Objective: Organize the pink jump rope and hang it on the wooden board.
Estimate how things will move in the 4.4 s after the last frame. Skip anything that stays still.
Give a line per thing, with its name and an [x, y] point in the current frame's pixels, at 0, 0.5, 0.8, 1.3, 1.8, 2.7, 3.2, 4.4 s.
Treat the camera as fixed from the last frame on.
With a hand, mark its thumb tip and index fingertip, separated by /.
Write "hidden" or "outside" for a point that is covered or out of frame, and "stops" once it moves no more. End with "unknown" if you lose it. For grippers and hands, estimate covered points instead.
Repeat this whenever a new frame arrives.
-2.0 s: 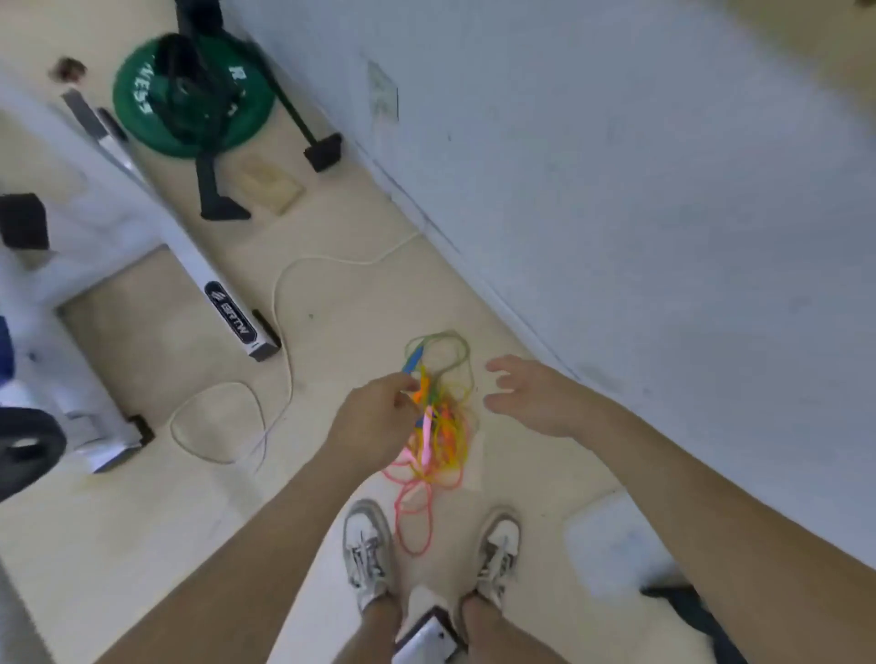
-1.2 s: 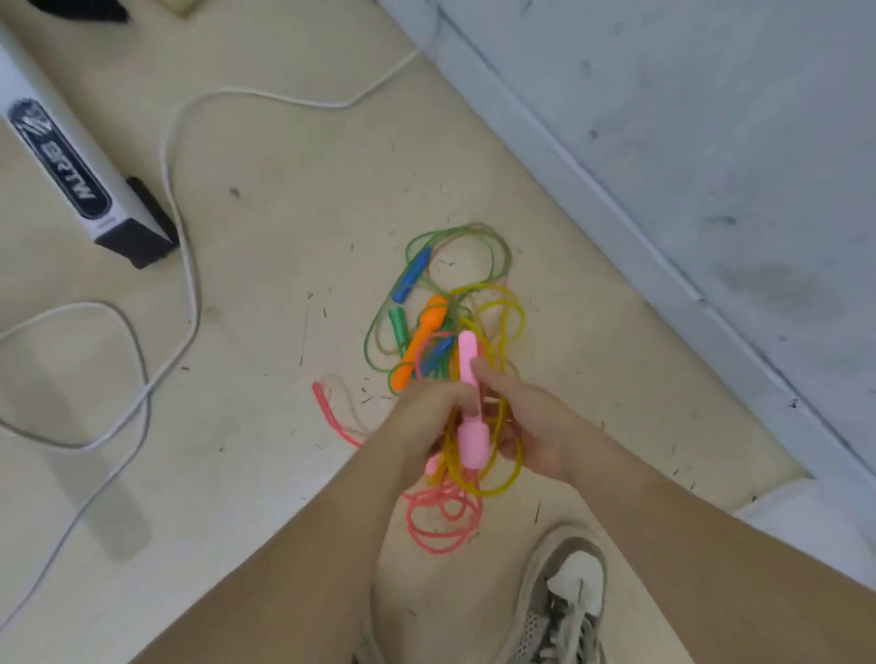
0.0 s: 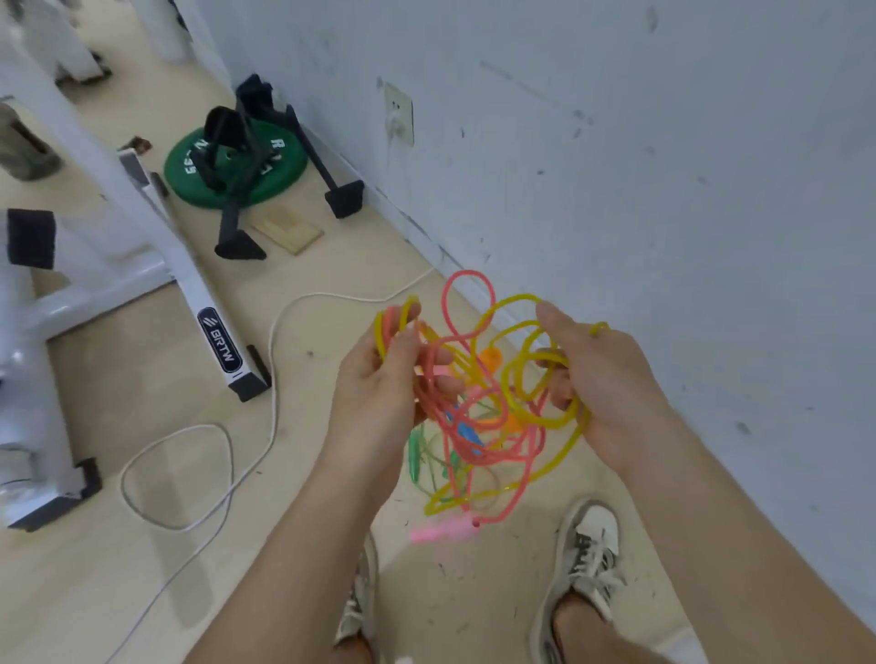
pink jump rope: [458, 411] [443, 390] [439, 418] [482, 390] [458, 382] [390, 393] [459, 373] [372, 387]
yellow jump rope with orange handles: [513, 383] [404, 358] [433, 391] [452, 404] stops
tan jump rope with blue handles: [463, 431] [436, 434] [406, 437] stops
left hand: [414, 329]/[428, 309] [409, 392]/[432, 308] [367, 379]/[396, 348] [473, 398]/[475, 346] [381, 331]/[407, 369] [303, 250]/[348, 262] [468, 355]/[474, 396] [308, 288]/[312, 292]
right hand: [539, 303]/[556, 342] [415, 385]/[414, 353] [494, 334]/[484, 362] [517, 272]/[468, 301] [547, 276]/[518, 280] [379, 424]/[392, 439] [554, 257]/[499, 279] [443, 459]/[453, 494]

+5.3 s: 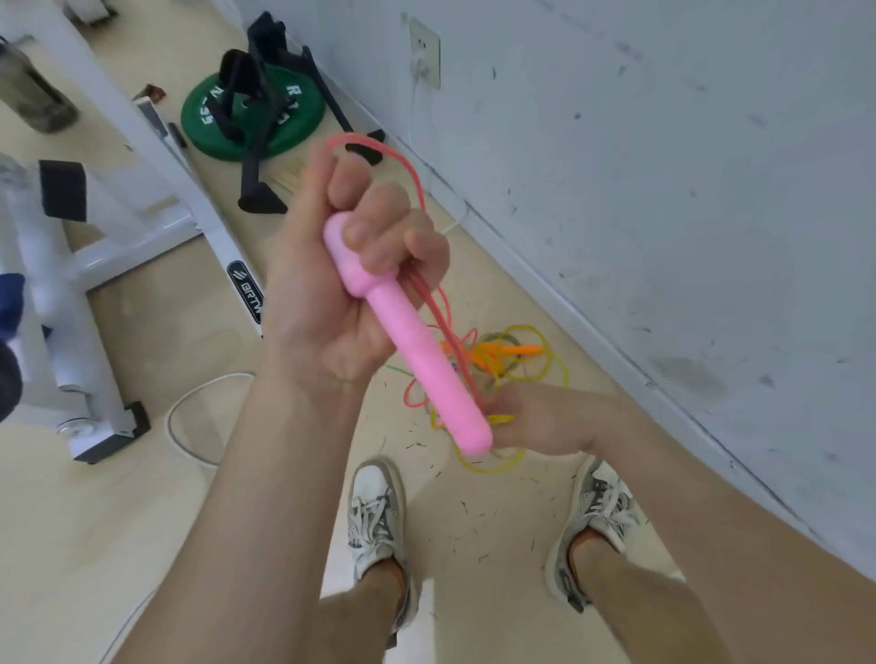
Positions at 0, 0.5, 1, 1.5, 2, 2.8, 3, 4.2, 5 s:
pink jump rope: [404, 322] [470, 316] [478, 312] [424, 293] [418, 284] [494, 341] [486, 344] [445, 324] [496, 282]
yellow jump rope with orange handles: [504, 383] [537, 405] [496, 481] stops
tan jump rope with blue handles: [475, 360] [475, 360] [534, 391] [492, 376] [545, 471] [543, 529] stops
left hand: [345, 147]/[364, 203] [494, 323]/[498, 288] [519, 290]/[499, 304] [459, 252]/[457, 259] [411, 241]/[407, 258] [357, 298]/[340, 249] [409, 302]/[415, 261] [413, 264]/[442, 260] [464, 306]/[479, 303]
right hand: [466, 437]/[456, 437] [602, 170]/[559, 195] [595, 164]/[549, 204] [484, 292]/[496, 289] [553, 389]/[561, 408] [605, 274]/[618, 259] [490, 314]/[484, 318] [429, 370]/[454, 388] [471, 303]/[482, 325]

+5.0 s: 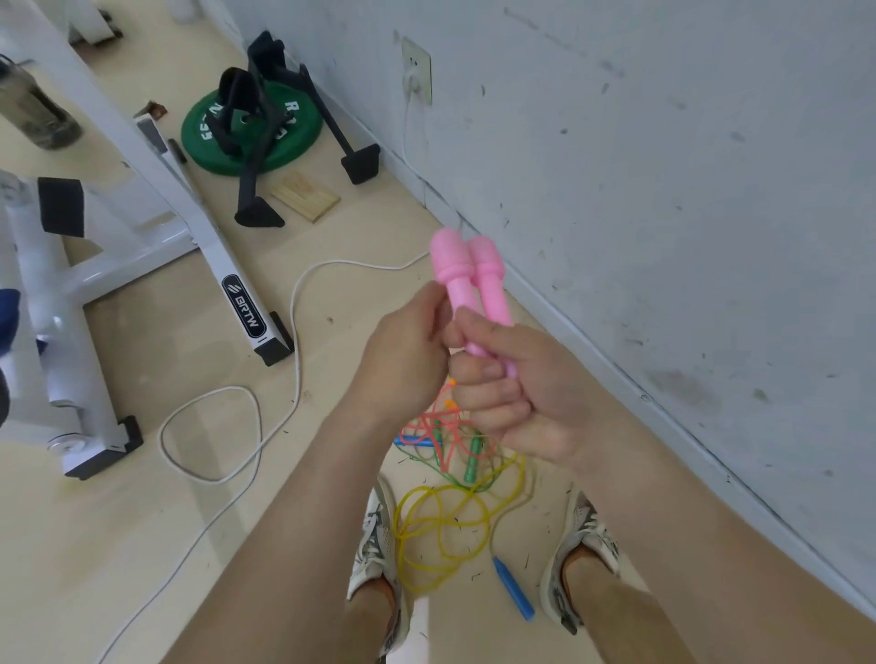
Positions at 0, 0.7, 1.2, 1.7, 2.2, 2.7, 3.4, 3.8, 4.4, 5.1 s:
pink jump rope: [472, 301] [497, 408] [445, 459] [477, 305] [531, 282] [477, 316] [438, 459] [477, 335] [503, 290] [496, 278]
left hand: [444, 324]/[458, 321] [506, 402]/[502, 379] [490, 391]/[438, 431] [471, 317]/[484, 330] [486, 315]/[494, 346] [500, 340]/[472, 389] [485, 387]/[462, 407] [491, 341]/[486, 349] [486, 315]/[488, 365] [490, 289]/[491, 331]
right hand: [445, 323]/[456, 345] [519, 435]/[547, 441] [496, 534]/[510, 524] [465, 383]/[486, 385] [508, 326]/[520, 341] [470, 363]/[503, 339] [447, 470]/[484, 521] [501, 328]/[499, 414] [490, 355]/[516, 350] [481, 330]/[504, 345]

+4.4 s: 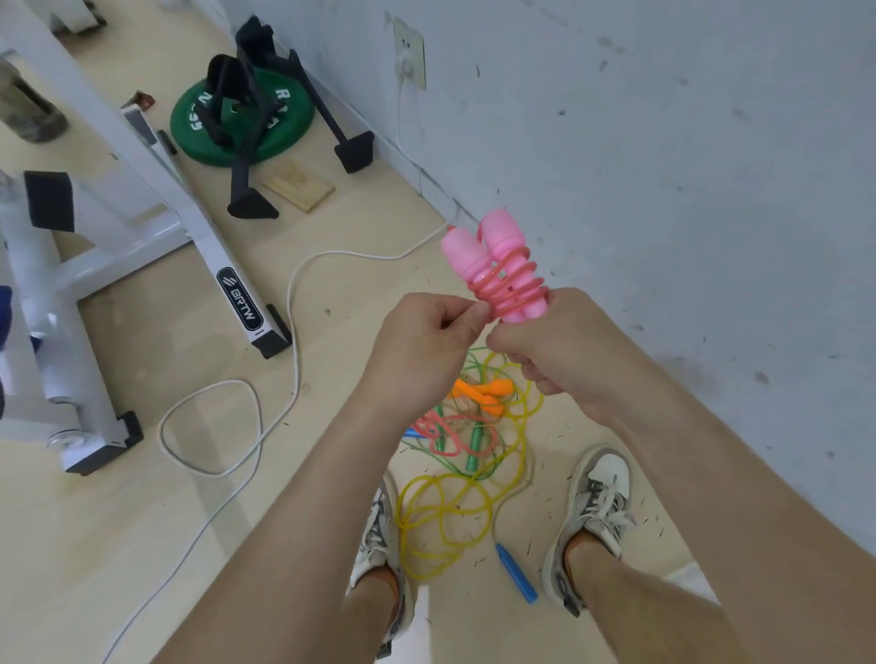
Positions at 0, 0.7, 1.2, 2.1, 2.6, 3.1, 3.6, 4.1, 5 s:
pink jump rope: [502, 274] [495, 262] [482, 315] [460, 375] [479, 280] [510, 313] [488, 415] [473, 411] [497, 287]
left hand: [486, 300]/[489, 351] [489, 274]/[491, 317] [486, 365]/[474, 380] [423, 352]/[428, 361] [484, 315]/[492, 342] [528, 373]/[503, 384] [519, 351]/[518, 358] [525, 312]/[502, 359] [507, 334]/[506, 363]
right hand: [491, 341]/[516, 335] [480, 316]/[505, 330] [508, 357]/[508, 343] [501, 263]/[514, 380] [555, 253]/[526, 314] [573, 259]/[565, 301] [491, 303]/[521, 373] [493, 271]/[537, 339] [573, 252]/[568, 298]

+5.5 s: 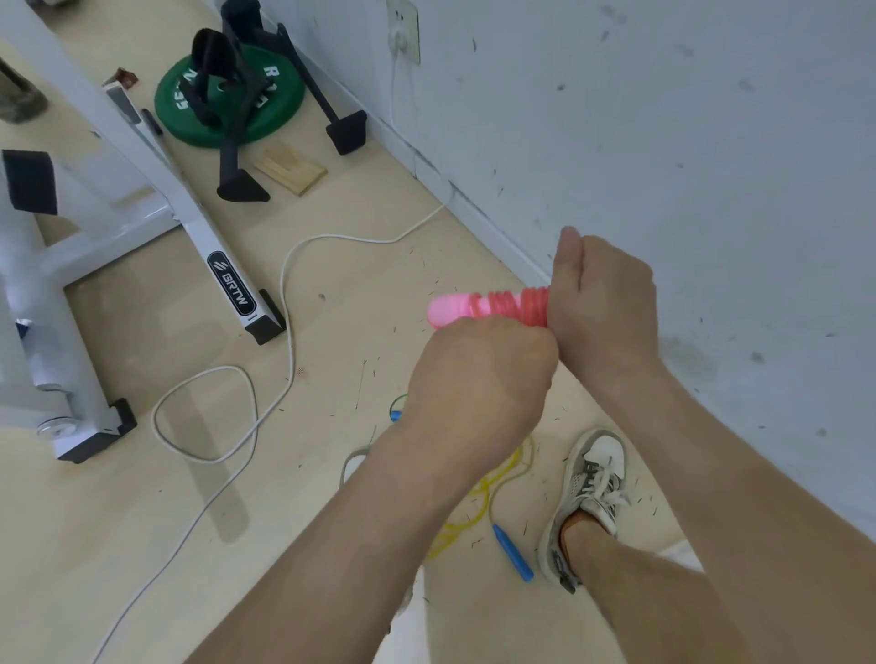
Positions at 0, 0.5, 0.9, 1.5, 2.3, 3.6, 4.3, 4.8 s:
pink jump rope: [495, 308] [507, 408] [518, 343] [543, 311] [562, 255] [516, 334] [482, 400] [529, 294]
left hand: [516, 390]/[510, 388] [525, 345]/[517, 348] [501, 329]/[518, 342] [569, 370]/[535, 388] [561, 347]/[558, 316] [498, 349]/[496, 345] [488, 332]/[489, 334] [499, 321]/[503, 332]
right hand: [566, 228]/[575, 288] [504, 269]/[557, 320] [541, 224]/[575, 281] [636, 209]/[642, 273] [585, 254]/[573, 269] [486, 390]/[503, 339] [480, 423]/[460, 356] [525, 299]/[493, 257]

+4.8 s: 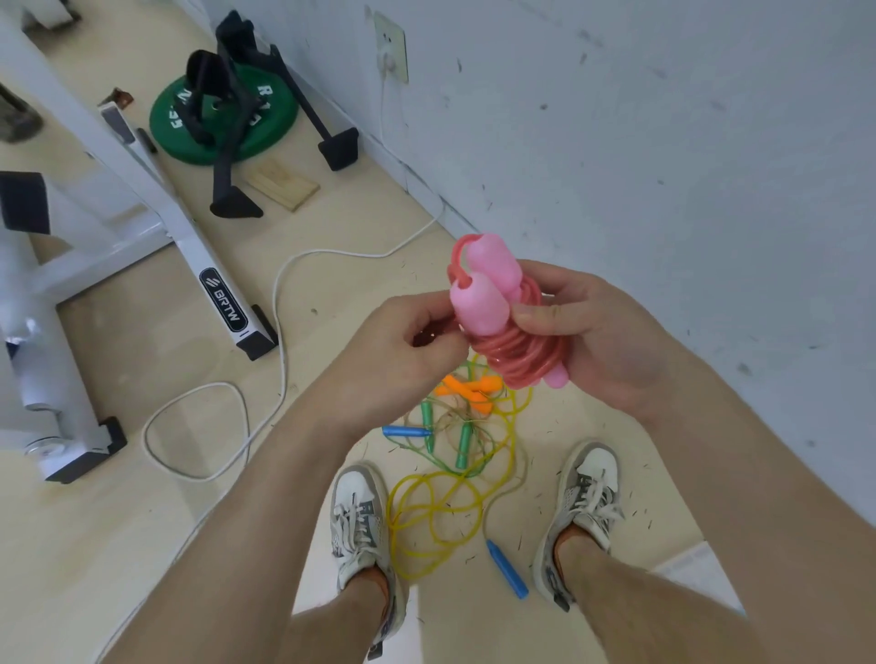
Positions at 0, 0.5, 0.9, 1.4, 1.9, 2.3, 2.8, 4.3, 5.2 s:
pink jump rope: [506, 315] [493, 290] [526, 316] [515, 328] [498, 388] [495, 373] [474, 431] [489, 394] [509, 316]
left hand: [477, 343]/[481, 354] [483, 313]/[484, 317] [429, 329]/[452, 314] [473, 343]/[450, 366] [454, 318]/[457, 331] [450, 331]/[451, 295] [446, 380]/[462, 343] [483, 305]/[479, 294] [460, 286]/[455, 333]
right hand: [502, 321]/[472, 279] [453, 294]/[473, 277] [498, 268]/[499, 313] [476, 298]/[490, 291] [454, 323]/[465, 390] [447, 338]/[467, 374] [424, 437]/[447, 446] [450, 353]/[465, 385] [507, 251]/[481, 307]

